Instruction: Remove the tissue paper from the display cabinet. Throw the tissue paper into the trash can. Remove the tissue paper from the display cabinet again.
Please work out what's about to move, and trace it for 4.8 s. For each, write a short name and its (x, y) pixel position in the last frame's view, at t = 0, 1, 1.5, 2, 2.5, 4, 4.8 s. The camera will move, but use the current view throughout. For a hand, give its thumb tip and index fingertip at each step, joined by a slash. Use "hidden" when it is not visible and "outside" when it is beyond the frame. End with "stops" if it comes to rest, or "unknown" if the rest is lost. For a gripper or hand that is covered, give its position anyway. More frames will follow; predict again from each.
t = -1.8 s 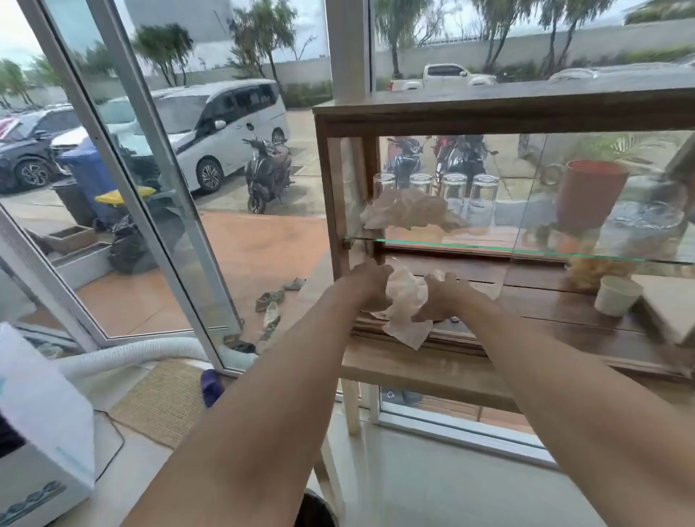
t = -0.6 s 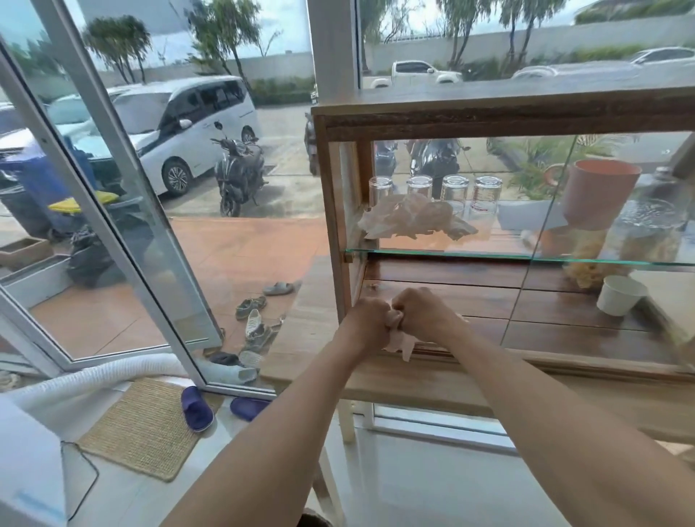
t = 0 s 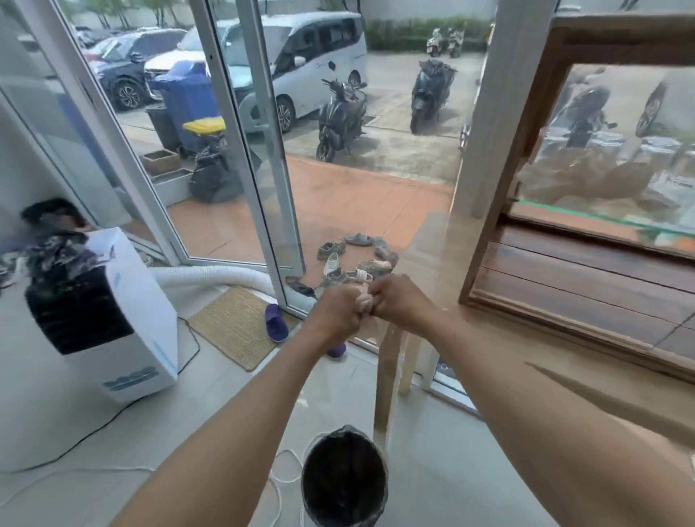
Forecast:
crumpled pale tissue paper: (364, 299) (334, 473) (347, 488) stops
crumpled pale tissue paper: (581, 179) hidden hidden hidden hidden (591, 191) (439, 217)
left hand: (356, 311)/(359, 312) (325, 473)/(328, 474) (329, 474)/(312, 463) (301, 394)/(292, 387) (316, 263)/(311, 259) (577, 189)/(586, 198) (424, 218)/(432, 221)
right hand: (373, 308)/(382, 311) (337, 462)/(336, 464) (344, 462)/(348, 445) (312, 386)/(312, 367) (331, 267)/(335, 254) (616, 190)/(600, 197) (447, 218)/(442, 218)

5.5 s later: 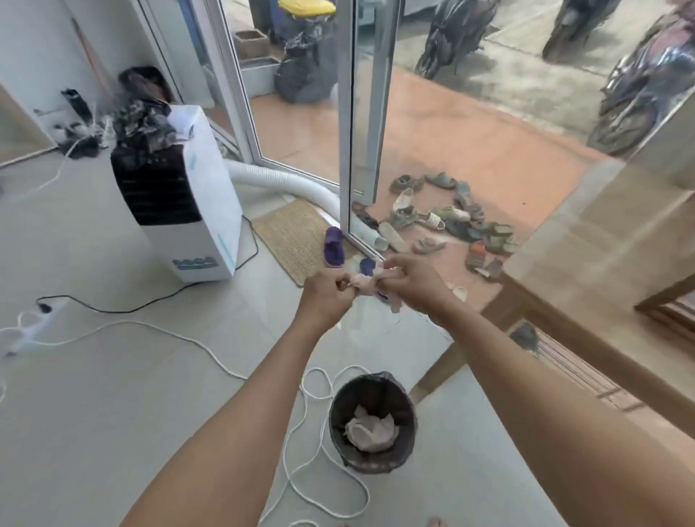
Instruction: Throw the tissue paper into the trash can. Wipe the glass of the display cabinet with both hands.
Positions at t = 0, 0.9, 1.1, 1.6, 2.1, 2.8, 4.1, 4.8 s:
crumpled pale tissue paper: (369, 284) (372, 409) (373, 406) (374, 420) (374, 420) hidden hidden hidden
left hand: (361, 285)/(355, 296) (362, 410)/(364, 407) (362, 408)/(364, 405) (360, 397)/(354, 385) (360, 274)/(358, 271) outside unknown
right hand: (378, 282)/(378, 272) (377, 408)/(378, 407) (376, 407)/(378, 404) (378, 391)/(381, 376) (387, 278)/(395, 262) outside unknown

